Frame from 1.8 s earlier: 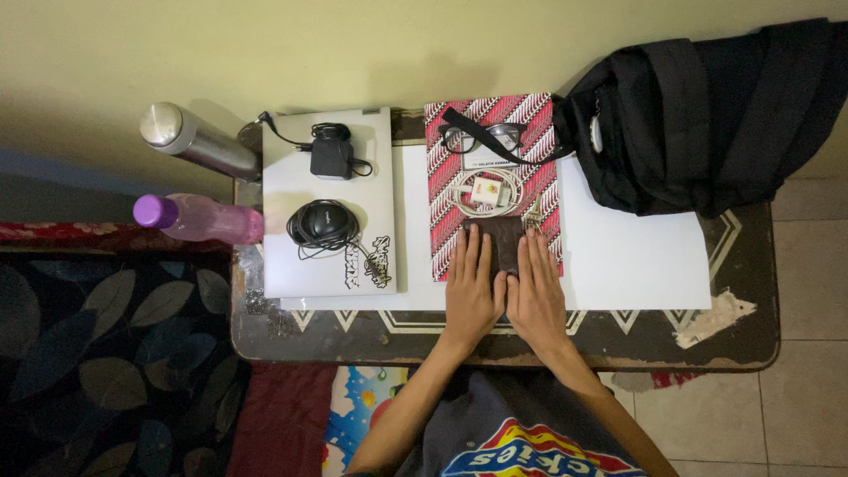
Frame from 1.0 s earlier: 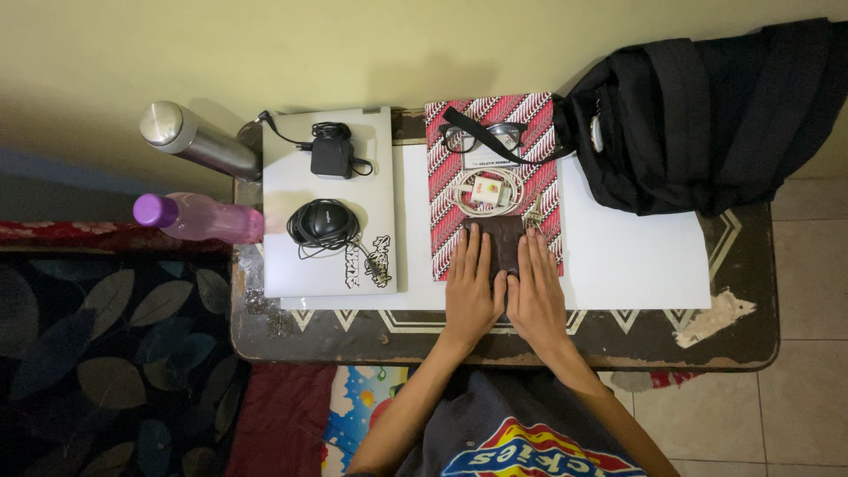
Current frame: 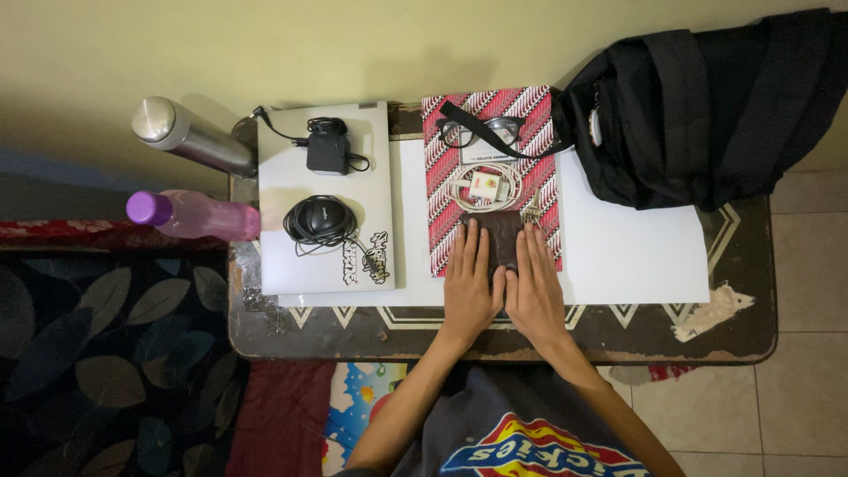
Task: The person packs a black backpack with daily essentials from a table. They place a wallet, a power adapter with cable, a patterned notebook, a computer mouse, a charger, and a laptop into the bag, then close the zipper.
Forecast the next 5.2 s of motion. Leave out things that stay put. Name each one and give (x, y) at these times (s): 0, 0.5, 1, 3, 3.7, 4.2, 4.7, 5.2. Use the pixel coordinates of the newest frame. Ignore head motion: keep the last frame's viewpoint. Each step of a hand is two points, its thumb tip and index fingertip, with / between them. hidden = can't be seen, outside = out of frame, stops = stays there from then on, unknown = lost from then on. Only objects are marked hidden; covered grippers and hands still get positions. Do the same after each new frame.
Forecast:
black backpack: (688, 113) (688, 113) (688, 113) (819, 102) (809, 108) (767, 97) (734, 117) (743, 106)
left hand: (500, 268)/(481, 231) (500, 269)/(481, 231) (503, 267)/(482, 231) (703, 201)/(700, 220) (778, 17)/(822, 35) (760, 116)/(768, 83) (642, 215)/(672, 209) (671, 222)/(678, 178)

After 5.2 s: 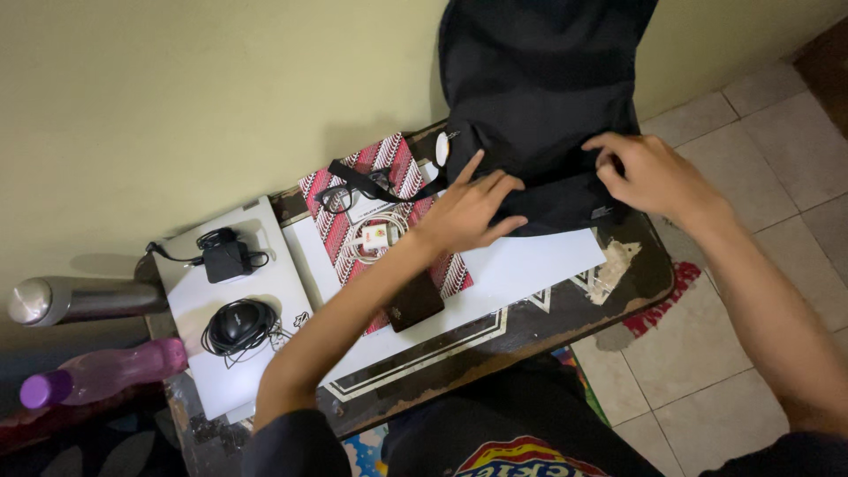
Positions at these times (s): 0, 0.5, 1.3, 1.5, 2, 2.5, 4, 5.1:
brown leather wallet: (415, 299) (415, 299) (405, 294) (411, 303) (501, 258) (585, 113) (533, 191) hidden
left hand: (526, 223)/(518, 184) (425, 310)/(388, 256) (424, 317)/(381, 263) (419, 303)/(379, 256) (408, 263)/(378, 240) (519, 225)/(523, 191) (513, 233)/(505, 205) (510, 208)/(516, 193)
right hand: (607, 169)/(595, 155) (557, 222)/(546, 215) (425, 309)/(432, 275) (431, 307)/(431, 299) (526, 268)/(521, 250) (597, 123)/(605, 94) (553, 206)/(536, 182) (565, 206)/(561, 183)

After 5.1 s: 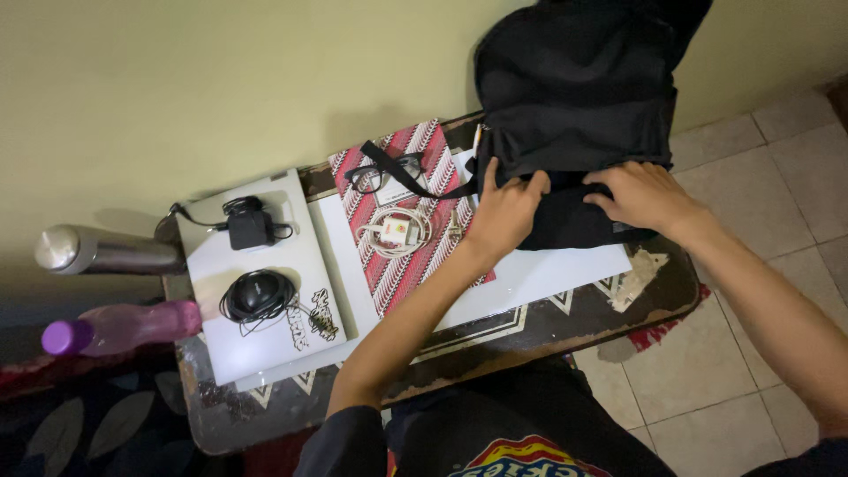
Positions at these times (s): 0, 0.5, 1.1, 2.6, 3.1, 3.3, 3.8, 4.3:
white charger with coiled cable: (395, 231) (395, 231) (403, 228) (535, 235) (579, 131) (559, 172) (567, 208) (560, 207)
left hand: (533, 201)/(541, 187) (465, 260)/(446, 205) (414, 255)/(406, 199) (478, 255)/(478, 228) (558, 243)/(547, 210) (554, 246)/(549, 223) (549, 233)/(542, 223) (543, 240)/(537, 219)
right hand: (588, 204)/(586, 182) (586, 217)/(585, 184) (530, 245)/(523, 224) (531, 246)/(536, 208) (574, 146)/(585, 111) (572, 188)/(554, 159) (574, 218)/(567, 219) (567, 220)/(556, 189)

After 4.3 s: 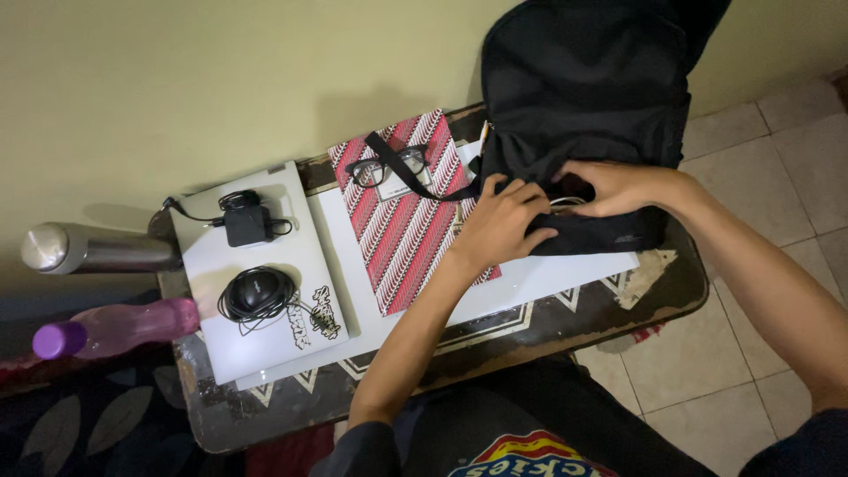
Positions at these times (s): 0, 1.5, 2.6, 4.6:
black backpack: (586, 119) (582, 130) (595, 136) (581, 85)
white charger with coiled cable: (567, 201) (583, 219) (592, 229) hidden
left hand: (551, 236)/(544, 215) (554, 258)/(543, 211) (559, 279)/(567, 204) (550, 173)/(547, 147)
right hand: (573, 214)/(562, 183) (613, 222)/(602, 223) (603, 231)/(576, 189) (695, 0)/outside

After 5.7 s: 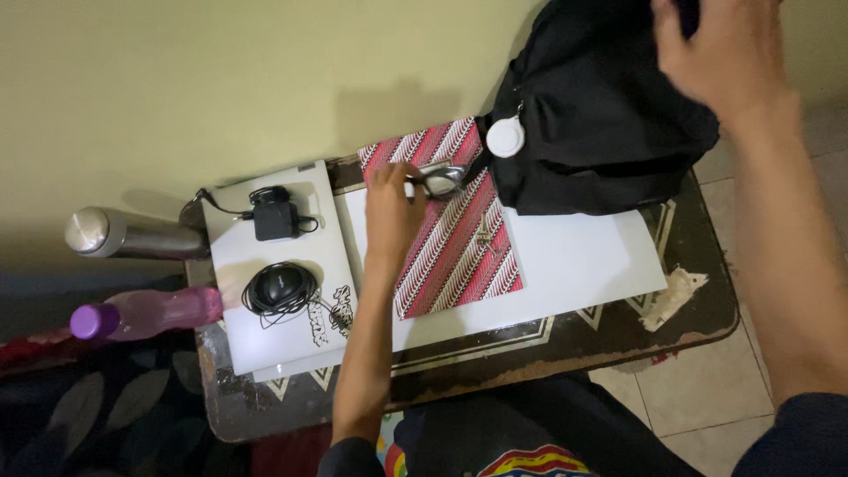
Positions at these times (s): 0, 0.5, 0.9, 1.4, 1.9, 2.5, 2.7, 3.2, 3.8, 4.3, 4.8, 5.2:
black backpack: hidden (616, 91) (616, 91) (609, 104) (615, 103) (620, 108) (617, 108) (619, 108) (620, 122) (620, 110) (613, 104) (611, 103)
black-framed eyeglasses: (429, 182) (617, 160) (642, 127) (614, 124) (609, 130) (573, 178) (568, 175) hidden hidden hidden hidden hidden
small bunch of keys: (485, 238) (485, 238) (485, 238) (485, 238) (485, 238) (485, 238) (485, 238) (485, 238) (482, 237) (566, 191) (662, 116) (638, 141)
left hand: (420, 189)/(418, 175) (603, 162)/(605, 137) (625, 154)/(628, 85) (559, 147)/(569, 112) (562, 161)/(568, 133) (548, 200)/(549, 109) (553, 193)/(546, 119) (562, 156)/(540, 111) (565, 158)/(545, 113) (586, 118)/(569, 38) (577, 99)/(559, 19) (580, 100)/(559, 16)

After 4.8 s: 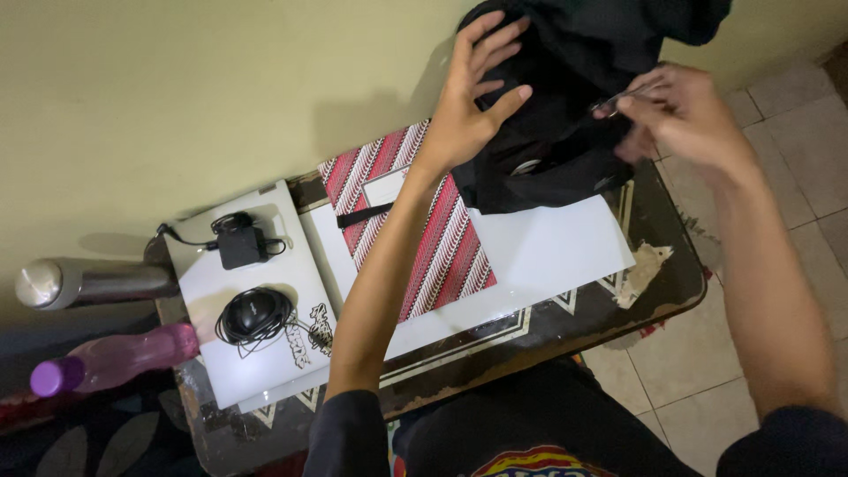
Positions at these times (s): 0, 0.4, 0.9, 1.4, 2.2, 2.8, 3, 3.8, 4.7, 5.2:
black backpack: (563, 95) (561, 94) (558, 97) (561, 100) (563, 115) (559, 104) (546, 112) (551, 116) (566, 122) (579, 115)
small bunch of keys: (612, 102) (596, 127) hidden hidden hidden hidden hidden hidden hidden hidden
left hand: (527, 94)/(499, 16) (531, 94)/(498, 13) (542, 100)/(502, 8) (539, 88)/(502, 9) outside (579, 113)/(570, 60) (633, 172)/(626, 127) (625, 145)/(633, 132) (537, 171)/(540, 163) (518, 184)/(517, 176)
right hand: (623, 103)/(624, 101) (613, 131)/(606, 125) (608, 132)/(600, 131) (587, 141)/(613, 144) (610, 203)/(620, 202) (635, 162)/(622, 141) (635, 143)/(626, 139) (654, 144)/(645, 124) (673, 127)/(669, 120) (557, 173)/(558, 160)

